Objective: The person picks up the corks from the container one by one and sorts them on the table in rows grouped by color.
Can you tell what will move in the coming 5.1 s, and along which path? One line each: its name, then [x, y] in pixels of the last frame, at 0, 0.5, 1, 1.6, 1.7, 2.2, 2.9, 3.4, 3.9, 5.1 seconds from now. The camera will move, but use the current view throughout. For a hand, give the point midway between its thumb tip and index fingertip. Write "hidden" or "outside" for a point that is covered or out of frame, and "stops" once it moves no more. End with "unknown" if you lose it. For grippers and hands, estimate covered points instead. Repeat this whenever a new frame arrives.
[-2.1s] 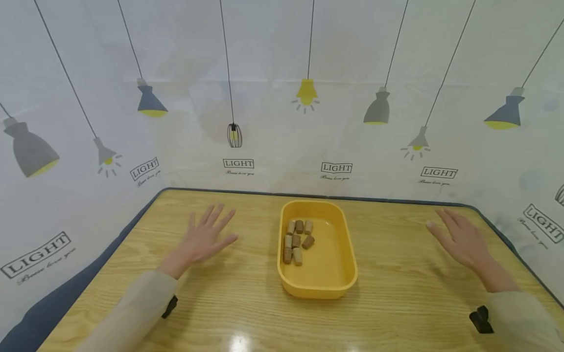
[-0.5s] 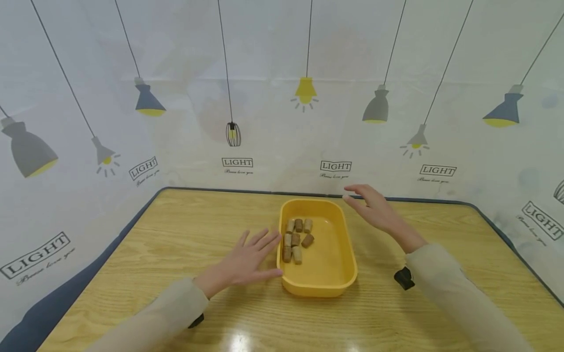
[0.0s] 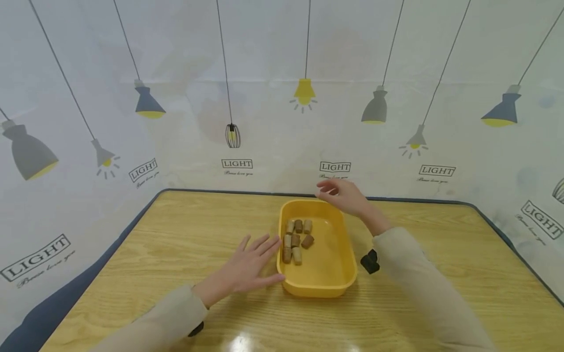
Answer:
light tan cork: [308, 226] [308, 226] [308, 226] [308, 226] [307, 226] [308, 226] [307, 217] [313, 205] [334, 210] [363, 229]
right hand: [316, 190] [303, 200] [305, 214] [308, 220] [308, 222] [307, 223] [306, 214] [311, 204] [331, 208] [360, 225]

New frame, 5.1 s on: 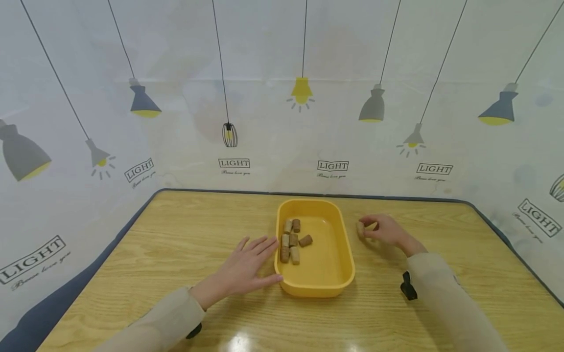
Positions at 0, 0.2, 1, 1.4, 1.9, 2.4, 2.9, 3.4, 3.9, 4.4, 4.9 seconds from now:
light tan cork: [295, 255] [295, 255] [295, 255] [295, 255] [295, 255] [295, 255] [295, 255] [296, 256] [296, 256] [296, 251] [299, 231]
right hand: [358, 224] [358, 225] [361, 221] [349, 204] [310, 201] [289, 220] [295, 243] [294, 251] [296, 253] [296, 246] [299, 227]

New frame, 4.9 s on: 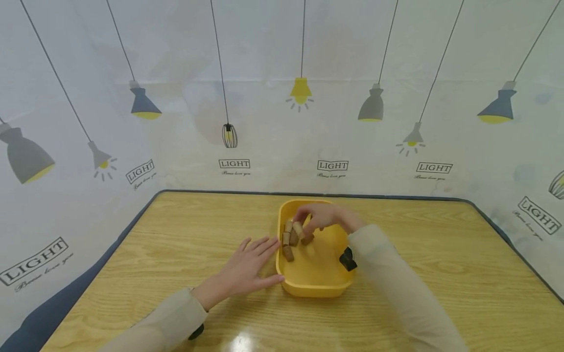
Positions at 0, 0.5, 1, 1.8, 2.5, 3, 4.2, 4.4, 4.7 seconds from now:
light tan cork: [299, 231] [321, 217] [345, 213] [371, 228] stops
right hand: [299, 227] [319, 215] [341, 211] [368, 223] [372, 225] [372, 226] [347, 200] [334, 195] [322, 195]

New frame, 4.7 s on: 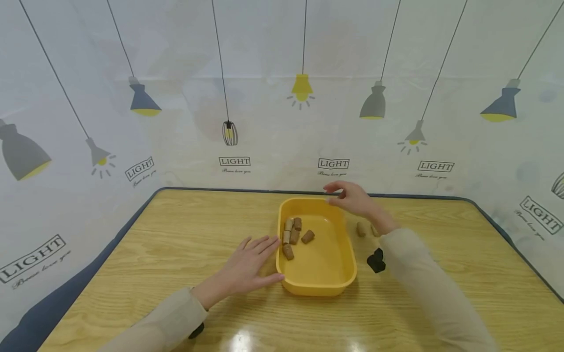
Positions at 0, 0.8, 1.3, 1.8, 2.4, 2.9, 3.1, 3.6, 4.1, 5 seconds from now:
right hand: [323, 194] [296, 203] [290, 218] [288, 229] [287, 234] [290, 236] [289, 237] [289, 237] [288, 241] [290, 228]

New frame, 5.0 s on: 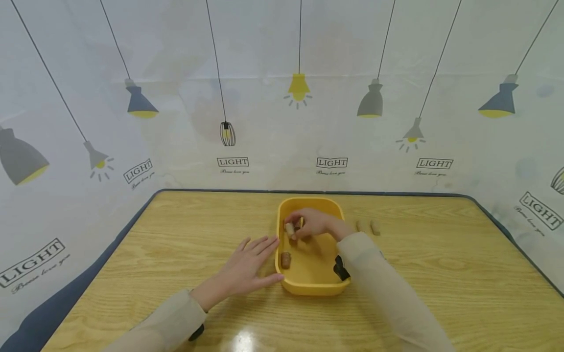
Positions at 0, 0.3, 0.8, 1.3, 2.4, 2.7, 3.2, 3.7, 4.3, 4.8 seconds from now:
light tan cork: [290, 230] [293, 220] [316, 213] [343, 212] [388, 225] [390, 228] [391, 227] [391, 226] [397, 229] [397, 229]
right hand: [289, 227] [293, 218] [313, 212] [338, 210] [382, 222] [385, 223] [386, 224] [386, 223] [378, 204] [343, 191]

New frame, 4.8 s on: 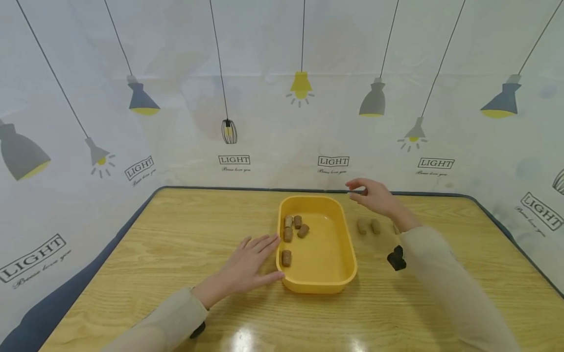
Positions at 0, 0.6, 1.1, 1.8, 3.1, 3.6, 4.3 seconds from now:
light tan cork: [288, 222] [288, 222] [288, 222] [288, 222] [290, 222] [293, 218] [301, 200]
right hand: [345, 190] [302, 195] [290, 208] [285, 218] [290, 220] [291, 216] [299, 198]

